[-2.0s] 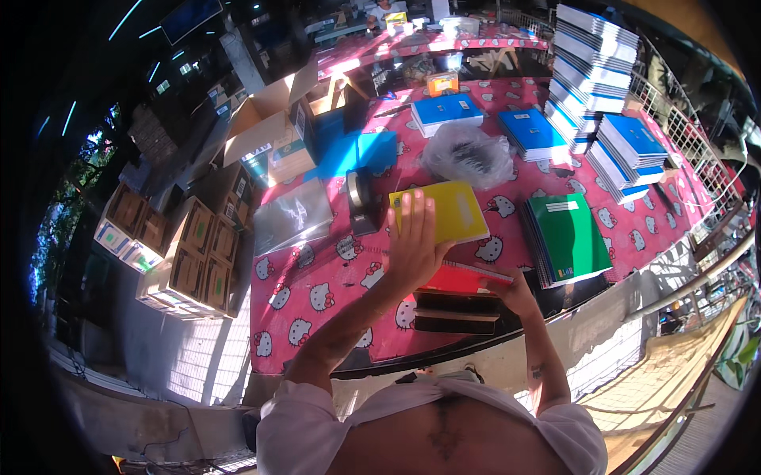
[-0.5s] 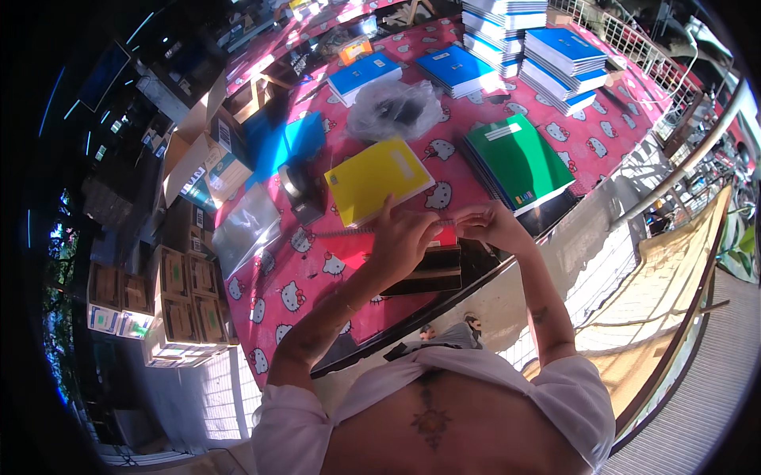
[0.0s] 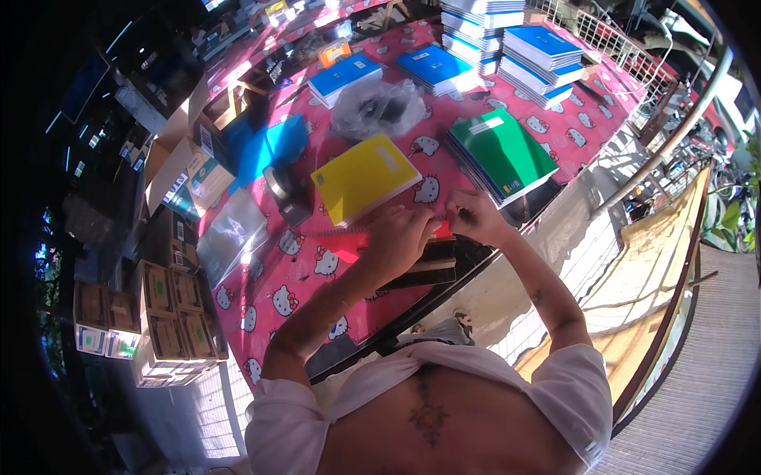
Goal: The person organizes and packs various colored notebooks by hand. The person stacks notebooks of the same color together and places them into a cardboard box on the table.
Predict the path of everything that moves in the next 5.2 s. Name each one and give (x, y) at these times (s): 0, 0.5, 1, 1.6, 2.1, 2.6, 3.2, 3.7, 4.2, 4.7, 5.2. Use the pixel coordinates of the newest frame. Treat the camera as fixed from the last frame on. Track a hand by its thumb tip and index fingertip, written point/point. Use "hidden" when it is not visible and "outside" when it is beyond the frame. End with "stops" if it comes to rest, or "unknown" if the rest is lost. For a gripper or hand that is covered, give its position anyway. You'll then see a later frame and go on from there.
red spiral notebook: (363, 246) (445, 139) (503, 151) (507, 147) (498, 153) stops
yellow spiral notebook: (365, 178) (365, 178) (365, 178) (370, 170) (361, 170) (419, 200) (440, 218) (390, 238) (404, 236) (406, 232) (396, 237)
left hand: (435, 227)/(430, 220) (402, 116)/(407, 98) (477, 188)/(489, 183) (376, 201)/(377, 191) (370, 186)/(369, 178) (402, 161)/(401, 154) (421, 206)/(418, 198) (343, 260)/(323, 239) (351, 256)/(348, 240) (281, 262)/(277, 256) (298, 250)/(294, 242)
right hand: (451, 223)/(454, 217) (544, 172)/(537, 166) (548, 172)/(541, 163) (549, 182)/(546, 170) (439, 211)/(430, 192) (460, 212)/(459, 199) (451, 236)/(452, 217) (430, 242)/(442, 214) (449, 234)/(451, 218) (445, 228)/(453, 202) (357, 246)/(348, 228)

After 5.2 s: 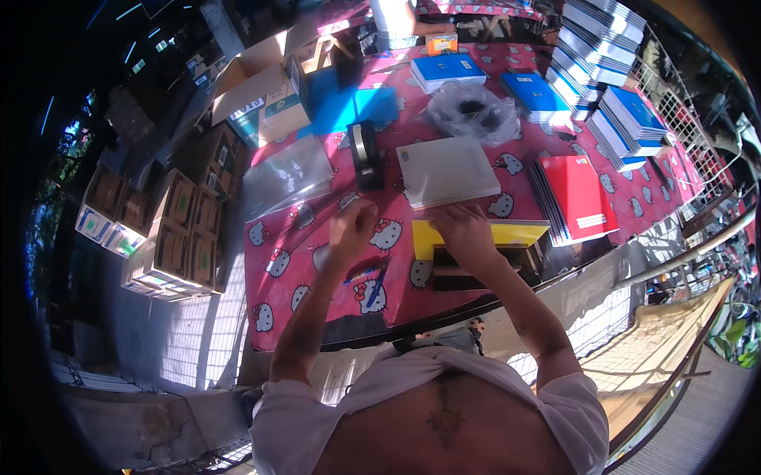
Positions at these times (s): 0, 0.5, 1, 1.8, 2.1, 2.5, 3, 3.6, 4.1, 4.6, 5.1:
yellow spiral notebook: (480, 236) (478, 236) (477, 235) (479, 237) (476, 237) (477, 232) (477, 231) (480, 230) (466, 231) (471, 229) (473, 232)
thin spiral binding coil: hidden (386, 226) (388, 221) (391, 215) (387, 215) (384, 209) (385, 219) (389, 215) (394, 206) (405, 205) (421, 203)
left hand: (361, 216)/(360, 207) (402, 233)/(401, 222) (406, 228)/(400, 217) (412, 225)/(417, 208) (415, 229)/(413, 216) (427, 214)/(419, 205) (438, 243)/(424, 213) (445, 239)/(425, 201) (439, 227)/(426, 198) (457, 236)/(439, 196) (473, 244)/(461, 202)
right hand: (431, 232)/(429, 212) (432, 222)/(424, 212) (432, 223)/(424, 213) (432, 225)/(428, 217) (447, 231)/(438, 218) (453, 221)/(442, 207) (452, 221)/(443, 207) (451, 223)/(442, 209) (481, 228)/(474, 210) (479, 230)/(474, 215) (477, 233)/(478, 210)

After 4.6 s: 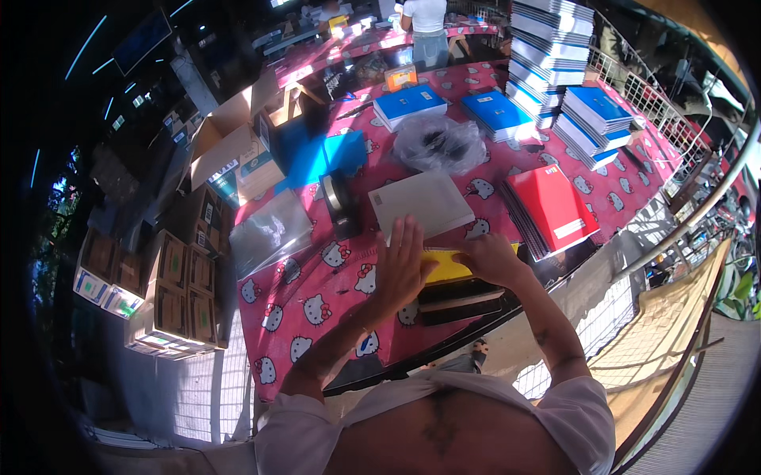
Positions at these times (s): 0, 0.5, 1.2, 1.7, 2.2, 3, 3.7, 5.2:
yellow spiral notebook: (449, 264) (452, 267) (446, 267) (433, 269) (434, 265) (432, 265) (505, 197) (548, 207)
brown cardboard notebook stand: (461, 300) (461, 300) (461, 300) (461, 300) (461, 300) (461, 300) (461, 300) (435, 197)
thin spiral binding coil: (383, 251) (398, 247) (425, 253) (436, 251) (444, 250) (443, 251) hidden hidden
left hand: (437, 273)/(414, 237) (453, 278)/(435, 239) (459, 270)/(440, 230) (472, 295)/(470, 255) (491, 299)/(487, 253) (496, 270)/(495, 263) (502, 204)/(495, 179) (410, 191)/(412, 169)
right hand: (457, 263)/(450, 249) (456, 266)/(453, 244) (479, 269)/(474, 252) (475, 272)/(472, 254) (474, 276)/(473, 258) (511, 267)/(507, 263) (494, 298)/(522, 241) (568, 186)/(571, 171)

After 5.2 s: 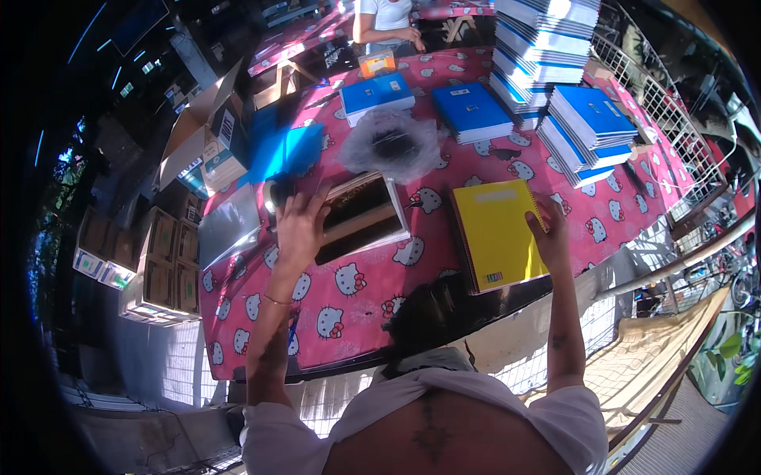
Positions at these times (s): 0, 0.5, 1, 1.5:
left hand: (325, 210)/(327, 187) (383, 359)/(388, 348) (366, 402)/(373, 397) (368, 389)/(375, 385)
right hand: (526, 216)/(536, 196) (421, 387)/(411, 380) (387, 398)/(383, 392) (390, 395)/(383, 394)

